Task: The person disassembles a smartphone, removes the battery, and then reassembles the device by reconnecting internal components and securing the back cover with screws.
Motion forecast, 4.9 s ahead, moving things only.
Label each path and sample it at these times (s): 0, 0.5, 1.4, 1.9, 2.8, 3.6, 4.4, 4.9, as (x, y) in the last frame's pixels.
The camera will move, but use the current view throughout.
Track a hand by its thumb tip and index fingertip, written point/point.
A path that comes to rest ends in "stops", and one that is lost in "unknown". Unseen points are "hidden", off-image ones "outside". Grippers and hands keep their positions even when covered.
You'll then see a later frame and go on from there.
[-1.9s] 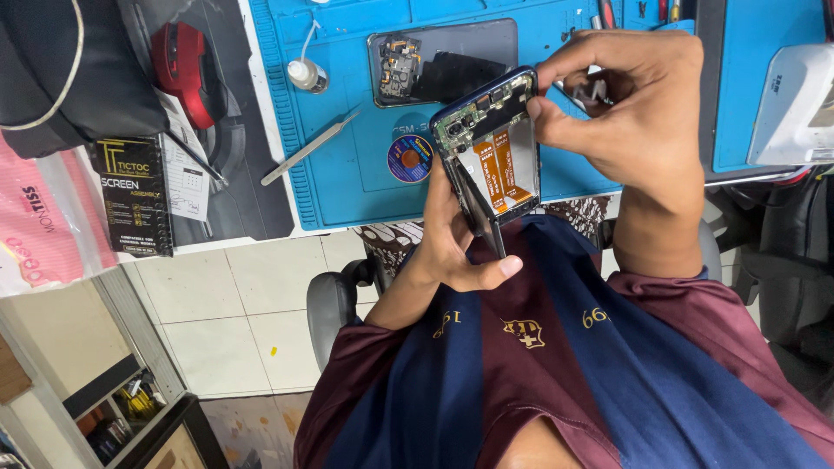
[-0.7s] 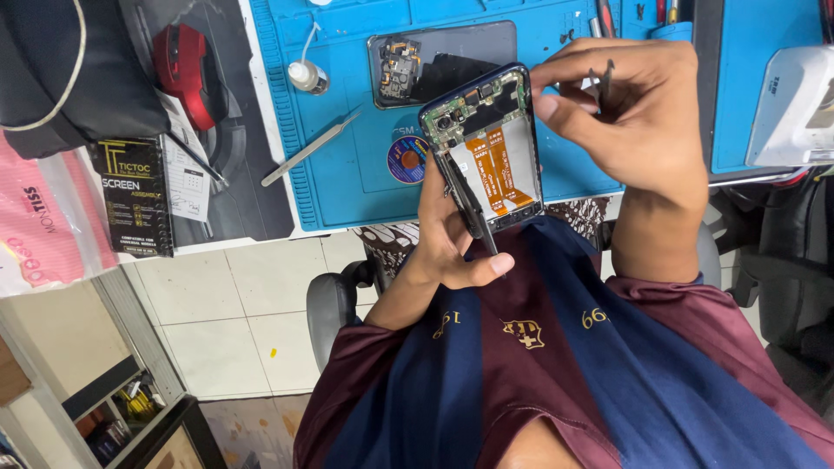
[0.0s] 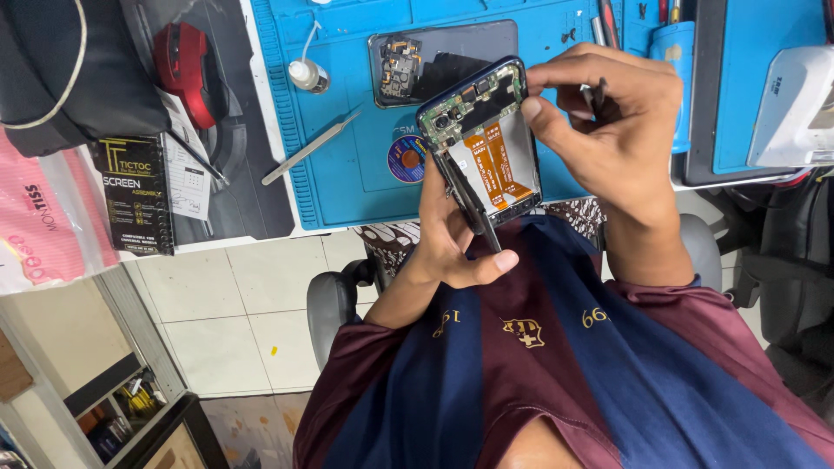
opened blue smartphone: (481, 143) (480, 145) (489, 149) (483, 142) (468, 125) (473, 121) (476, 128) (471, 122)
phone battery with white label: (469, 201) (468, 200) (478, 203) (474, 193) (482, 155) (490, 155) (498, 164) (502, 167)
dark curved tweezers: (598, 99) (604, 111) (623, 87) (616, 82) (598, 122) (578, 131) (570, 132) (575, 126)
left hand: (506, 256)/(454, 128) (503, 255)/(455, 128) (513, 256)/(458, 130) (512, 243)/(462, 119) (522, 172)/(469, 118) (498, 175)/(456, 112) (446, 158)/(464, 129) (433, 148)/(458, 120)
right hand: (529, 105)/(535, 87) (524, 97)/(535, 96) (530, 106)/(545, 93) (538, 96)/(534, 78) (512, 132)/(524, 107) (523, 140)/(531, 127) (526, 146)/(534, 133) (533, 141)/(538, 131)

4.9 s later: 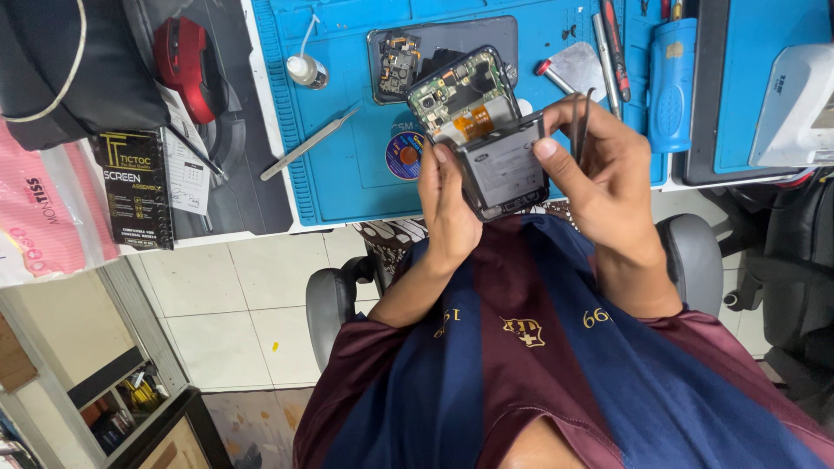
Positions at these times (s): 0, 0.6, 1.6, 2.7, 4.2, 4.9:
opened blue smartphone: (474, 121) (463, 111) (454, 113) (452, 107) (455, 119) (476, 111)
phone battery with white label: (504, 168) (480, 160) (478, 142) (476, 134) (469, 140) (484, 133)
dark curved tweezers: (580, 128) (545, 160) hidden (486, 242) (549, 157) (577, 134)
left hand: (435, 148)/(461, 119) (446, 158)/(454, 123) (432, 154)/(451, 145) (433, 151)/(454, 157) (415, 148)/(445, 129) (434, 123)/(463, 114)
right hand: (537, 142)/(542, 131) (502, 138)/(515, 119) (466, 194)/(491, 174) (470, 181)/(479, 174) (494, 152)/(517, 119) (516, 145)/(514, 131)

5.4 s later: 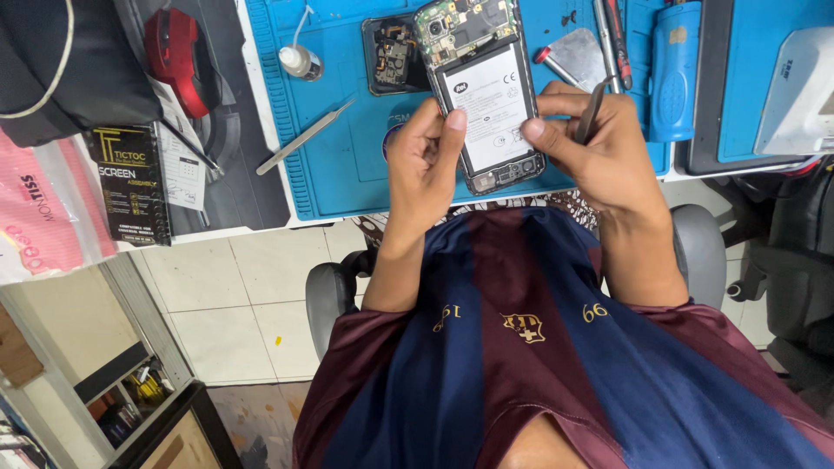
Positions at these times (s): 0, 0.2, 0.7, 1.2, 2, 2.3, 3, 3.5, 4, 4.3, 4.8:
opened blue smartphone: (480, 94) (476, 91) (478, 88) (457, 83) (476, 108) (484, 111) (477, 99) (473, 72) (461, 77) (456, 84) (469, 99)
phone battery with white label: (487, 108) (482, 105) (483, 102) (464, 95) (480, 130) (487, 135) (483, 123) (481, 87) (470, 91) (465, 103) (481, 124)
dark curved tweezers: (589, 113) (584, 114) (584, 110) (576, 105) (564, 99) (564, 98) (550, 98) (558, 100) (546, 116) (548, 118) (574, 81)
left hand: (461, 112)/(476, 110) (456, 107)/(472, 99) (454, 102)/(466, 90) (433, 97)/(444, 97) (444, 94)/(444, 124) (451, 105)/(459, 125) (444, 91)/(461, 109) (477, 122)/(473, 80) (437, 102)/(449, 77) (430, 97)/(443, 96) (442, 101)/(453, 103)
right hand: (526, 130)/(520, 119) (525, 140)/(517, 115) (524, 142)/(525, 109) (533, 133)/(524, 115) (541, 101)/(552, 79) (515, 103)/(523, 91) (506, 99)/(509, 77) (517, 103)/(526, 109) (505, 124)/(509, 116) (505, 134)/(507, 118) (505, 116)/(519, 76)

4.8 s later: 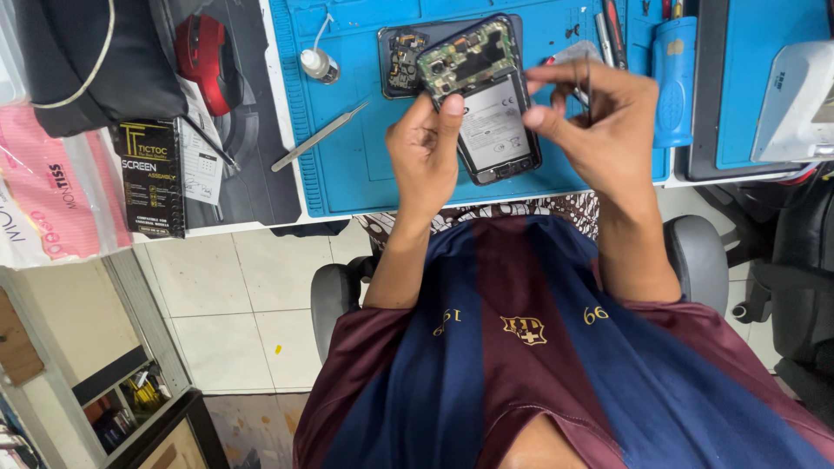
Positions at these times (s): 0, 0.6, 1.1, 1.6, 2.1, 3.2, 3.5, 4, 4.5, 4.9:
opened blue smartphone: (482, 102) (488, 109) (487, 109) (483, 113) (485, 113) (484, 123) (485, 122) (488, 120) (480, 123) (481, 126)
phone battery with white label: (493, 125) (496, 136) (493, 136) (494, 139) (495, 140) (495, 147) stops
dark curved tweezers: (582, 86) (573, 66) (573, 71) (569, 79) (570, 79) (562, 75) (564, 80) (566, 87) (554, 83) (553, 77)
left hand: (457, 102)/(467, 105) (471, 103)/(466, 132) (473, 108)/(472, 126) (486, 113)/(478, 110) (488, 113)/(480, 110) (485, 118)/(481, 110) (485, 118)/(480, 112) (490, 119)/(483, 111) (483, 108)/(481, 114) (480, 103)/(480, 106)
right hand: (517, 117)/(530, 80) (511, 82)/(527, 55) (511, 86)/(526, 59) (509, 95)/(518, 65) (512, 92)/(521, 63) (509, 103)/(513, 74) (508, 101)/(517, 71) (513, 96)/(523, 70) (501, 95)/(510, 74) (500, 96)/(508, 75)

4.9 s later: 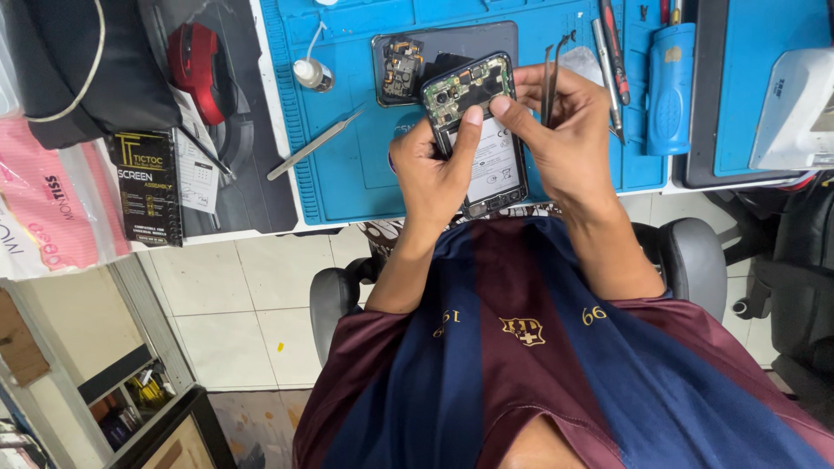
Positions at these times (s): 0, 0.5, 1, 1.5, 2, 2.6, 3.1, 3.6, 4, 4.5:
opened blue smartphone: (477, 134) (461, 171) (513, 169) (525, 128) (527, 134) (518, 139) (535, 146) (534, 143) (535, 141) (530, 122)
phone battery with white label: (487, 156) (469, 188) (520, 189) (542, 147) (544, 152) (537, 156) (553, 166) (552, 170) (552, 166) (548, 140)
dark curved tweezers: (550, 85) (509, 129) (561, 145) (568, 145) (573, 145) (575, 157) (597, 162) (569, 155) (562, 150) (575, 140)
left hand: (475, 112)/(476, 115) (456, 147)/(457, 144) (504, 157)/(507, 157) (527, 177)/(483, 99) (535, 190)/(468, 90) (534, 198)/(439, 78) (536, 211)/(452, 73) (532, 214)/(473, 80) (537, 209)/(500, 89) (537, 179)/(488, 66)
right hand: (497, 104)/(505, 83) (470, 143)/(474, 140) (524, 153)/(524, 131) (533, 188)/(553, 104) (539, 199)/(551, 107) (528, 217)/(549, 108) (526, 231)/(555, 117) (512, 231)/(541, 119) (508, 228)/(537, 115) (523, 210)/(551, 84)

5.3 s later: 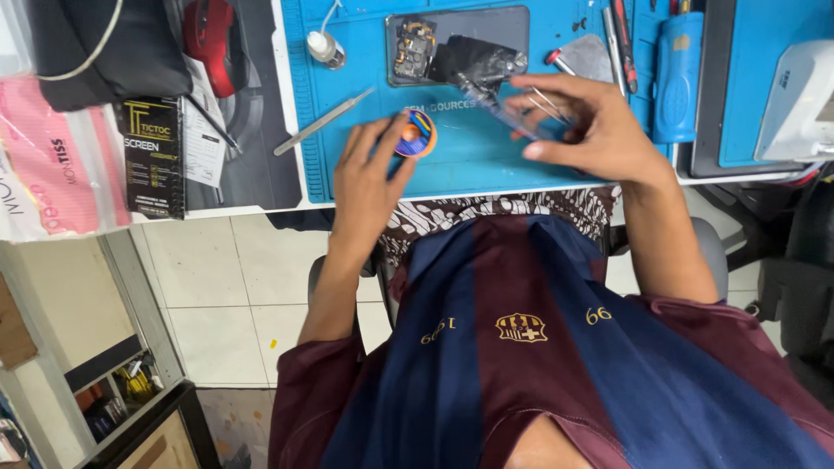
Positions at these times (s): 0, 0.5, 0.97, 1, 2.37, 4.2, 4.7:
opened blue smartphone: (511, 112) (491, 145) stops
phone battery with white label: (524, 120) (499, 151) stops
dark curved tweezers: (550, 107) (501, 141) (498, 145) (498, 144) hidden hidden hidden
orange solder spool with blue label: (413, 133) (344, 141) (344, 144) (344, 144) (421, 78) (264, 61) (264, 61)
left hand: (415, 159)/(406, 112) (350, 163)/(323, 122) (366, 153)/(336, 117) (366, 152)/(336, 118) (444, 102)/(402, 57) (398, 79)/(418, 9) (419, 72)/(413, 62)
right hand: (529, 153)/(517, 85) (496, 184)/(484, 114) (495, 189)/(477, 124) (495, 190)/(478, 125) (483, 125)/(487, 126) (499, 34)/(517, 8) (446, 90)/(439, 39)

